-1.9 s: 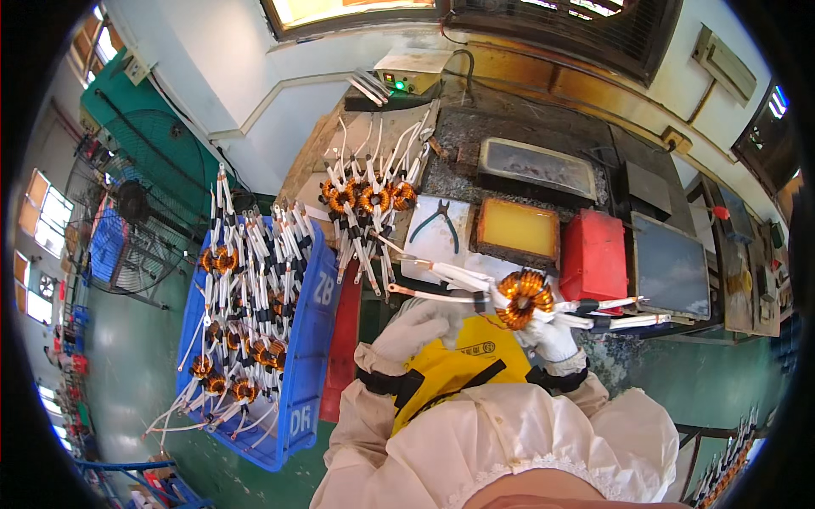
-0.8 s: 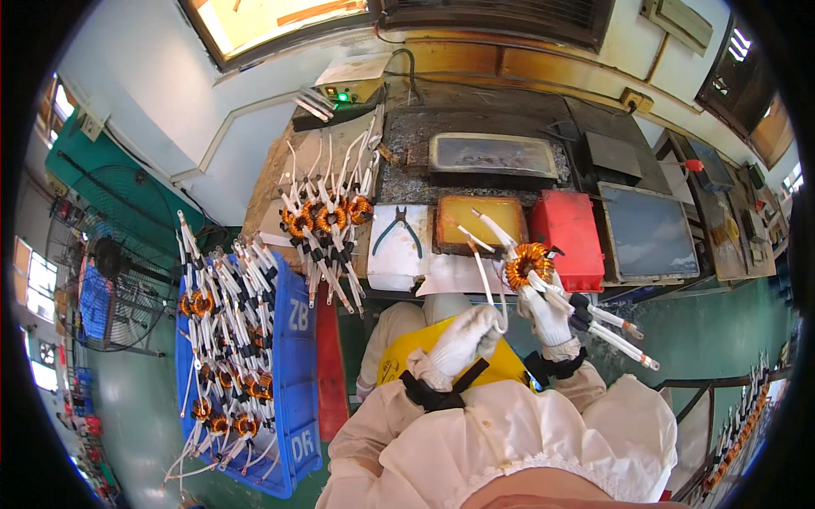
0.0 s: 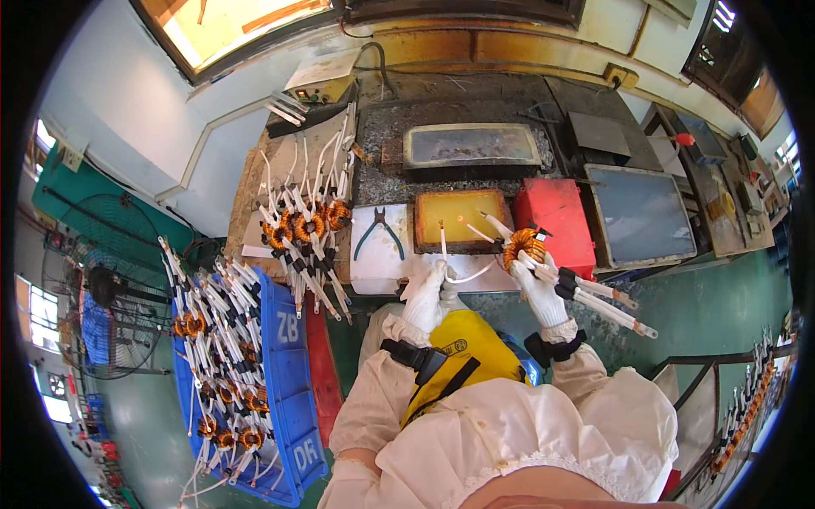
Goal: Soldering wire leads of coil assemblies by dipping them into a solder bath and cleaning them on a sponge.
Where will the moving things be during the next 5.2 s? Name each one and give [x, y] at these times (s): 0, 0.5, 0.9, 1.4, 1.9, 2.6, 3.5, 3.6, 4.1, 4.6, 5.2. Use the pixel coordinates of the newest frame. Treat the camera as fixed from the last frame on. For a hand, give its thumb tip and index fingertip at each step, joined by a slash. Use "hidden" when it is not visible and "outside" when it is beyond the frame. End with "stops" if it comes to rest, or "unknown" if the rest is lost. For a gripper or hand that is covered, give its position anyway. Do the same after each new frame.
copper toroidal coil with white leads: [523, 251] [521, 251] [523, 252] [547, 215] [550, 172] stops
left hand: [438, 263]/[450, 276] [438, 263]/[448, 276] [440, 266]/[449, 277] [416, 273]/[431, 283] [338, 359]/[324, 356] [355, 378]/[321, 359] [349, 375]/[327, 356] stops
right hand: [514, 266]/[522, 252] [511, 265]/[519, 250] [514, 266]/[521, 252] [556, 216]/[549, 228] [564, 164]/[552, 169] stops

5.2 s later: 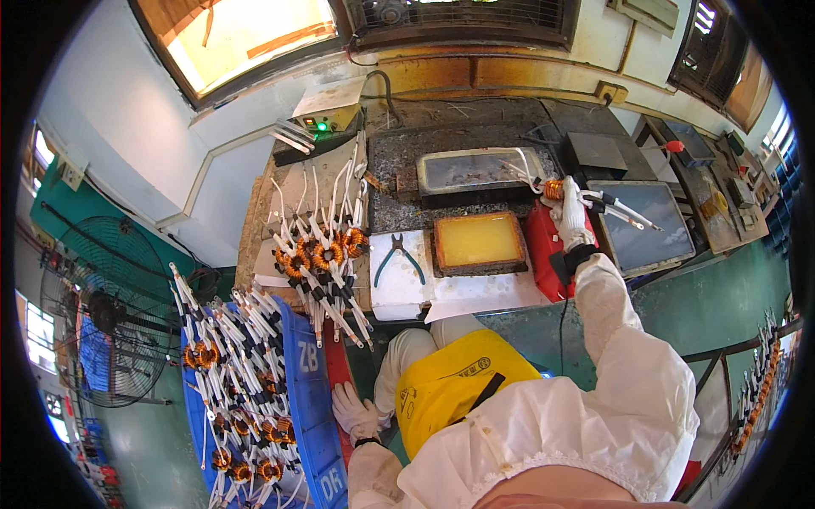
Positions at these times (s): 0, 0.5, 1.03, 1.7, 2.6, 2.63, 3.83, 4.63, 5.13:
right hand: [570, 177]/[559, 183] [567, 174]/[558, 180] [563, 169]/[556, 176] [557, 167]/[552, 173] [542, 173]/[542, 176] [542, 173]/[542, 177] [544, 174]/[543, 178] [543, 172]/[541, 174] [554, 174]/[551, 178]

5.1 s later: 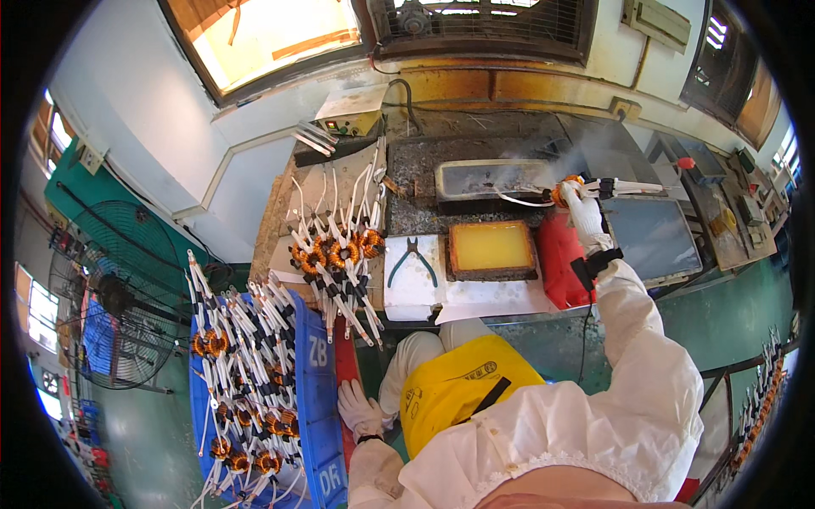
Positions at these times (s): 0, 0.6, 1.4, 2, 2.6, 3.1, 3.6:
copper toroidal coil with white leads: [568, 191] [576, 192] [586, 197] [614, 232] [609, 271] [577, 285] [548, 260]
left hand: [370, 401]/[353, 381] [370, 400]/[353, 381] [369, 399]/[351, 378] [370, 397]/[351, 378] [487, 349]/[487, 340] [569, 320]/[578, 296] [554, 295]/[544, 291]
right hand: [566, 186]/[563, 190] [576, 187]/[572, 193] [590, 191]/[585, 193] [635, 229]/[606, 220] [630, 277]/[608, 253] [606, 291]/[596, 283] [604, 288]/[581, 291]

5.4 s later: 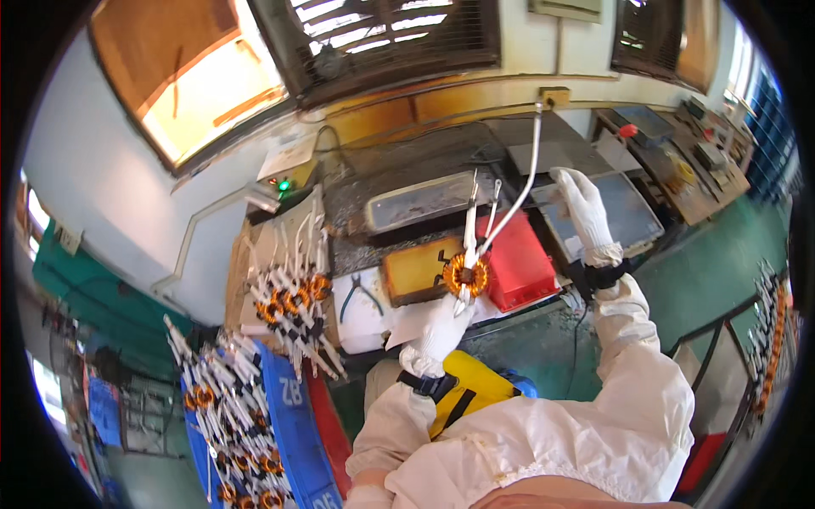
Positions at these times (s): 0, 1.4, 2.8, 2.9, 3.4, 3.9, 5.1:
copper toroidal coil with white leads: [466, 275] [283, 302] [276, 299] stops
left hand: [472, 305]/[463, 299] [296, 315]/[268, 318] [300, 313]/[275, 298] [303, 321]/[280, 305] [289, 399]/[266, 398] [289, 398]/[281, 401] [284, 458]/[272, 461]
right hand: [565, 173]/[554, 174] [521, 239]/[517, 239] [522, 237]/[518, 238] [521, 237]/[517, 237] stops

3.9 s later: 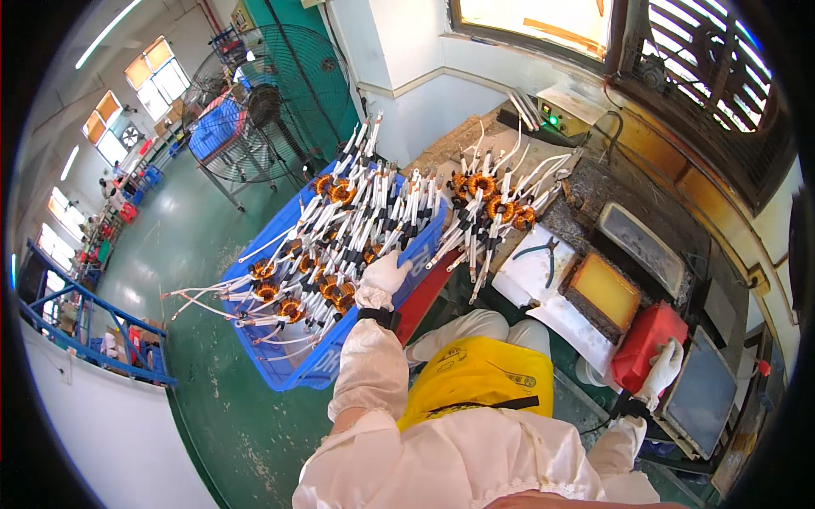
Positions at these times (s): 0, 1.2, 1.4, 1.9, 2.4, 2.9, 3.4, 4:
copper toroidal coil with white leads: [341, 192] [341, 192] [341, 192] [341, 192] [339, 192] [330, 191] [391, 198] [516, 297]
left hand: [410, 263]/[396, 258] [342, 295]/[328, 287] [341, 276]/[331, 267] [339, 200]/[318, 188] [344, 192]/[323, 182] [326, 185]/[314, 184] [384, 197]/[374, 192] [503, 294]/[504, 288]
right hand: [671, 342]/[670, 337] [669, 344]/[667, 339] [669, 345]/[666, 340] [668, 346]/[665, 342] [667, 347]/[665, 344] [664, 346]/[662, 344] [666, 346]/[663, 344] [600, 319]/[592, 283]

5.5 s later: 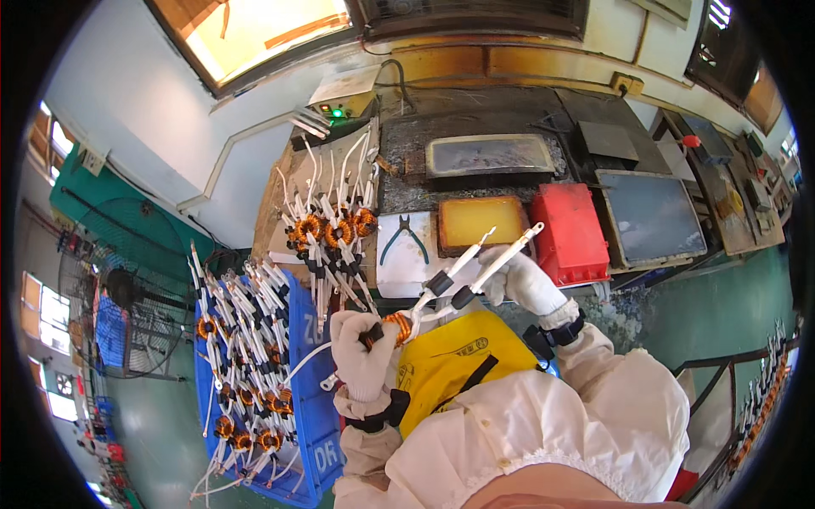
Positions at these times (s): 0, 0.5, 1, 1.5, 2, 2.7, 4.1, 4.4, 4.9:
copper toroidal coil with white leads: [390, 331] [451, 320] [498, 280] [498, 277] [502, 275] [504, 274] [496, 285] stops
left hand: [389, 328]/[378, 326] [450, 318]/[444, 300] [359, 311]/[357, 295] [373, 304]/[386, 290] [381, 301]/[392, 298] [382, 303]/[396, 298] [433, 307]/[433, 288] [426, 311]/[427, 290] [434, 302]/[433, 277]
right hand: [501, 259]/[480, 258] [462, 345]/[450, 308] [496, 302]/[488, 293] [500, 293]/[492, 287] [504, 294]/[490, 280] [508, 291]/[496, 293] [497, 303]/[492, 285] [503, 285]/[483, 276] [497, 310]/[497, 289]

